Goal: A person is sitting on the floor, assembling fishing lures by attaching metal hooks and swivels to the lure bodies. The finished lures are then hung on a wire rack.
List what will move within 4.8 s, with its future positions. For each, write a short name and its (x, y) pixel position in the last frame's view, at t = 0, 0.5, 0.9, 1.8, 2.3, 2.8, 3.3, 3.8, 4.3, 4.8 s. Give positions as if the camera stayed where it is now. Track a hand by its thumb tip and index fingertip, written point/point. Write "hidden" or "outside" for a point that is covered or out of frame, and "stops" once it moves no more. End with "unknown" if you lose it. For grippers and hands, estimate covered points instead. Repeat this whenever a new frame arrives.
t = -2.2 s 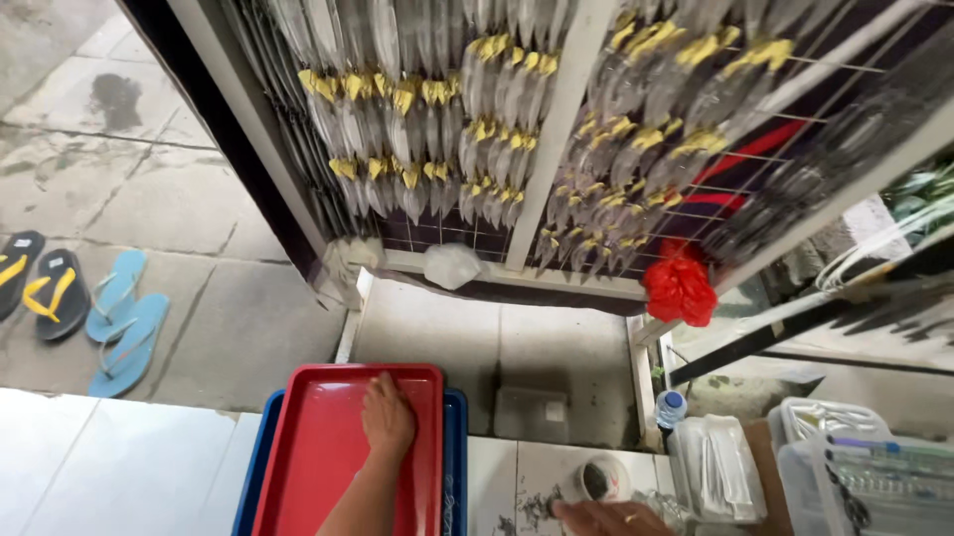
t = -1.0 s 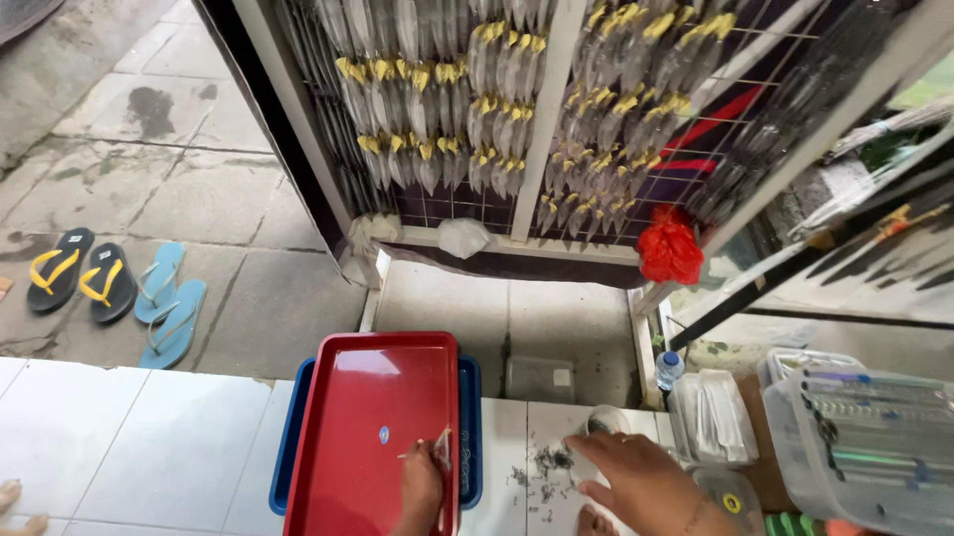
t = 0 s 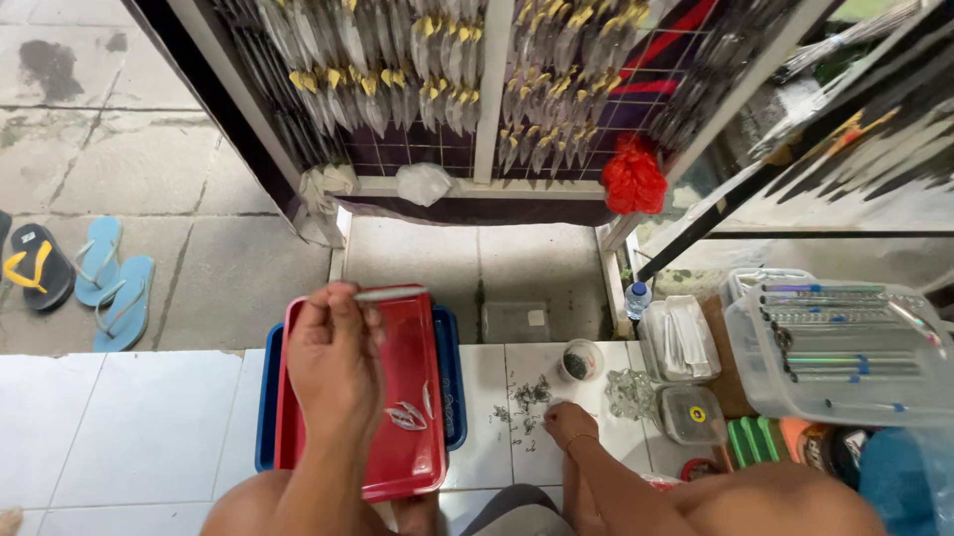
translucent yellow-tailed lure: (388, 293) (395, 309) (445, 302) (495, 313) (540, 311) (545, 315) (528, 331) (497, 326) (476, 305) hidden
translucent yellow-tailed lure: hidden hidden hidden hidden hidden (400, 407) (449, 278) (468, 295) (443, 256) (414, 248)
left hand: (349, 293)/(361, 288) (384, 310)/(408, 306) (436, 306)/(454, 314) (482, 319)/(484, 314) (408, 420)/(387, 401) (387, 408)/(385, 408) (470, 293)/(470, 290) (498, 296)/(499, 284) (468, 280)/(469, 265) (426, 273)/(441, 269)
right hand: (551, 424)/(552, 428) (539, 421)/(542, 422) (495, 286)/(491, 283) (520, 320)/(509, 318) (554, 293)/(541, 293) (557, 295)/(541, 293) (532, 309)/(521, 316) (520, 309)/(518, 331) (503, 306)/(506, 289) (523, 428)/(528, 427)

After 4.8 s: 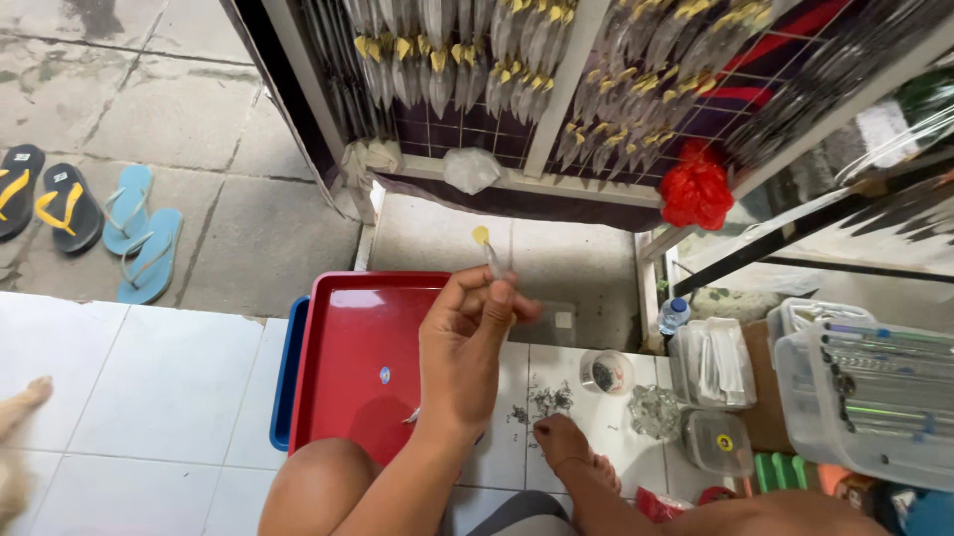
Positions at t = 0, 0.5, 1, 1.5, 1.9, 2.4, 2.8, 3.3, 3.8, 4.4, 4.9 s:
translucent yellow-tailed lure: hidden hidden hidden hidden hidden hidden (583, 345) (611, 345) (581, 334) (557, 343) (546, 363)
translucent yellow-tailed lure: (490, 256) (480, 266) (475, 267) (527, 275) (566, 311) (582, 334) (614, 318) (630, 321) (593, 316) (569, 328) (562, 331)
translucent yellow-tailed lure: hidden hidden hidden hidden hidden hidden hidden (432, 387) (513, 295) (507, 304) (506, 295)
left hand: (504, 287)/(513, 281) (490, 283)/(502, 282) (481, 282)/(495, 287) (518, 284)/(538, 289) (554, 315)/(572, 322) (507, 297)/(511, 289) (430, 389)/(414, 391) (417, 391)/(410, 386) (549, 304)/(545, 293) (537, 303)/(540, 301) (537, 293)/(542, 292)
right hand: (542, 432)/(547, 432) (538, 414)/(536, 417) (528, 409)/(532, 402) (572, 254)/(561, 252) (585, 311)/(573, 307) (598, 313)/(586, 320) (652, 305)/(629, 304) (653, 297)/(632, 294) (617, 297)/(609, 307) (590, 311)/(588, 328) (584, 307)/(585, 320)

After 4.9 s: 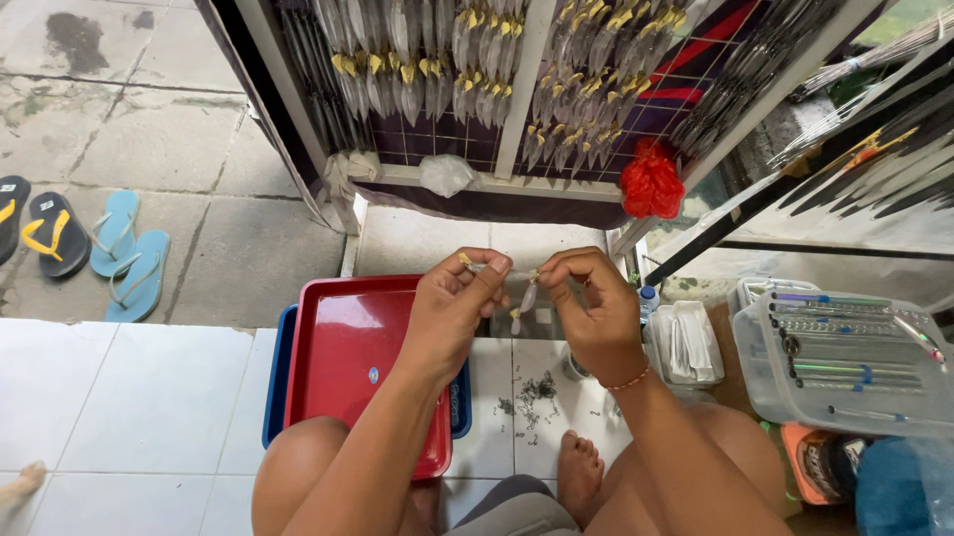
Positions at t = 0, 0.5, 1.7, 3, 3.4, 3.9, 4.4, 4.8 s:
translucent yellow-tailed lure: (516, 323) (503, 327) hidden (567, 315) (594, 294) (557, 314) (521, 334) hidden
translucent yellow-tailed lure: (528, 295) (511, 302) hidden (571, 302) (606, 287) (586, 317) (540, 324) (528, 331)
translucent yellow-tailed lure: (477, 266) (471, 246) (465, 239) (581, 286) (624, 273) (594, 294) (555, 305) (536, 315)
translucent yellow-tailed lure: hidden hidden hidden hidden (421, 384) (431, 311) (515, 263) (510, 269)
left hand: (503, 262)/(509, 263) (495, 247)/(502, 260) (464, 244)/(475, 247) (442, 315)/(438, 319) (424, 382)/(413, 390) (433, 323)/(426, 315) (525, 263)/(522, 246) (508, 264)/(513, 253)
right hand: (546, 272)/(546, 283) (528, 283)/(539, 276) (527, 351)/(527, 349) (592, 273)/(584, 270) (645, 260)/(646, 257) (606, 269)/(599, 266) (568, 284)/(564, 284) (547, 295)/(548, 297)

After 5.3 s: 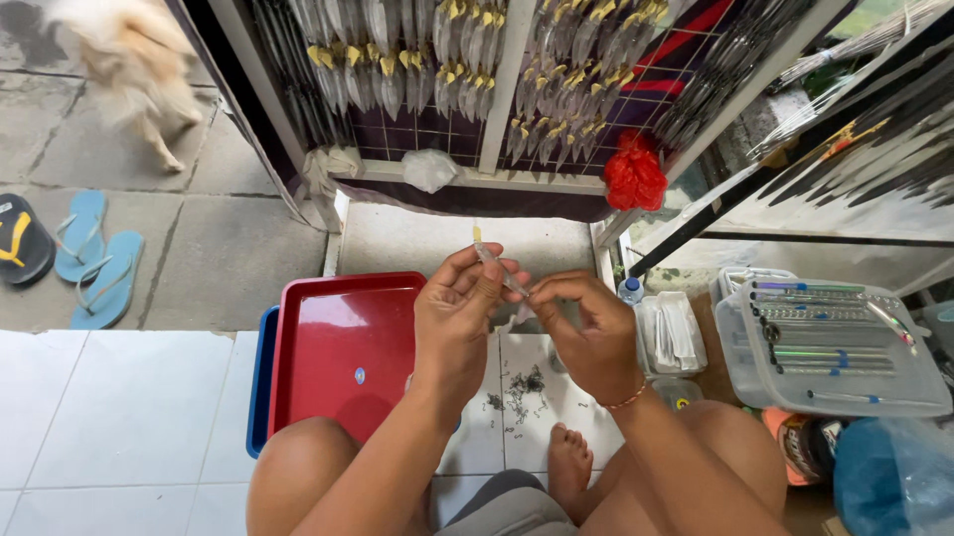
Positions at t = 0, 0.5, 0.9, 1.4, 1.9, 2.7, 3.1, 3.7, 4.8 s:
translucent yellow-tailed lure: hidden hidden hidden hidden hidden (509, 314) (547, 305) (528, 315) hidden
translucent yellow-tailed lure: hidden hidden hidden hidden hidden (527, 293) (555, 288) (533, 300) hidden
translucent yellow-tailed lure: (522, 311) hidden hidden hidden hidden (547, 267) (568, 263) (534, 281) hidden
translucent yellow-tailed lure: (493, 264) (471, 251) (419, 236) (459, 251) (488, 263) (550, 249) (571, 245) (534, 262) hidden
translucent yellow-tailed lure: hidden hidden hidden hidden (406, 391) (406, 391) (412, 386) (494, 230) (479, 235)
left hand: (496, 260)/(499, 247) (483, 265)/(472, 247) (437, 254)/(422, 236) (469, 274)/(456, 255) (499, 284)/(483, 262) (415, 325)/(409, 328) (406, 385)/(400, 388) (493, 237)/(479, 228) (493, 257)/(476, 236)
right hand: (531, 293)/(534, 298) (573, 415)/(580, 412) (585, 413)/(582, 417) (539, 330)/(536, 336) (507, 265)/(495, 260) (563, 244)/(556, 256) (590, 245)/(576, 252) (551, 248)/(538, 256) (520, 273)/(523, 267)

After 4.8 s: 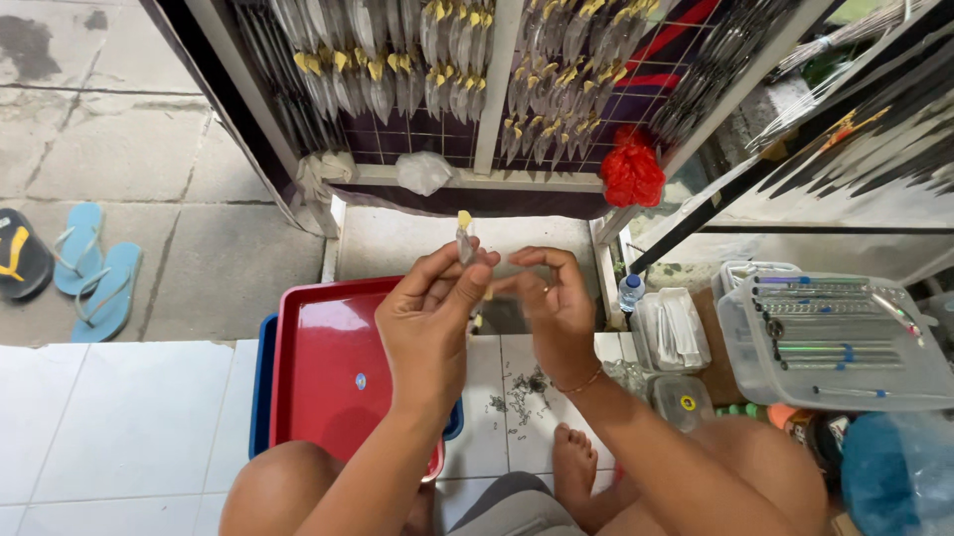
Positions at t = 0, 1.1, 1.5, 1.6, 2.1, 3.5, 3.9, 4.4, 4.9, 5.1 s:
translucent yellow-tailed lure: (465, 243) (451, 233) (460, 245) (465, 249) (498, 244) (526, 232) (532, 196) (562, 56) hidden hidden
left hand: (484, 262)/(467, 240) (474, 272)/(450, 251) (483, 276)/(463, 256) (486, 276)/(468, 258) (512, 257)/(499, 241) (524, 257)/(521, 241) (528, 226)/(513, 204) (534, 94)/(529, 82) outside outside
right hand: (515, 276)/(517, 270) (532, 425)/(531, 434) (534, 407)/(541, 408) (535, 383)/(537, 372) (537, 247)/(534, 231) (540, 233)/(535, 224) (537, 210)/(535, 189) (577, 175)/(580, 152) (575, 198)/(577, 170) (580, 195)/(580, 167)

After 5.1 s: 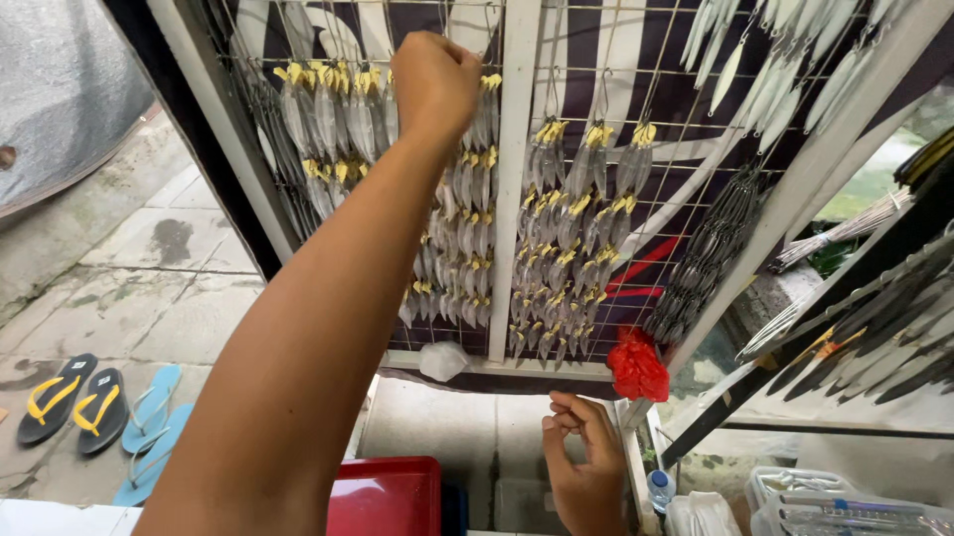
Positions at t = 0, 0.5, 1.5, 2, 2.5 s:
red plastic tray: (382, 503) (382, 503) (382, 503) outside outside
left hand: (473, 55)/(484, 80) (469, 95)/(473, 92) (328, 527)/outside outside outside
right hand: (555, 421)/(554, 396) (567, 417)/(552, 423) outside (611, 497)/(591, 495) (605, 501)/(586, 498)

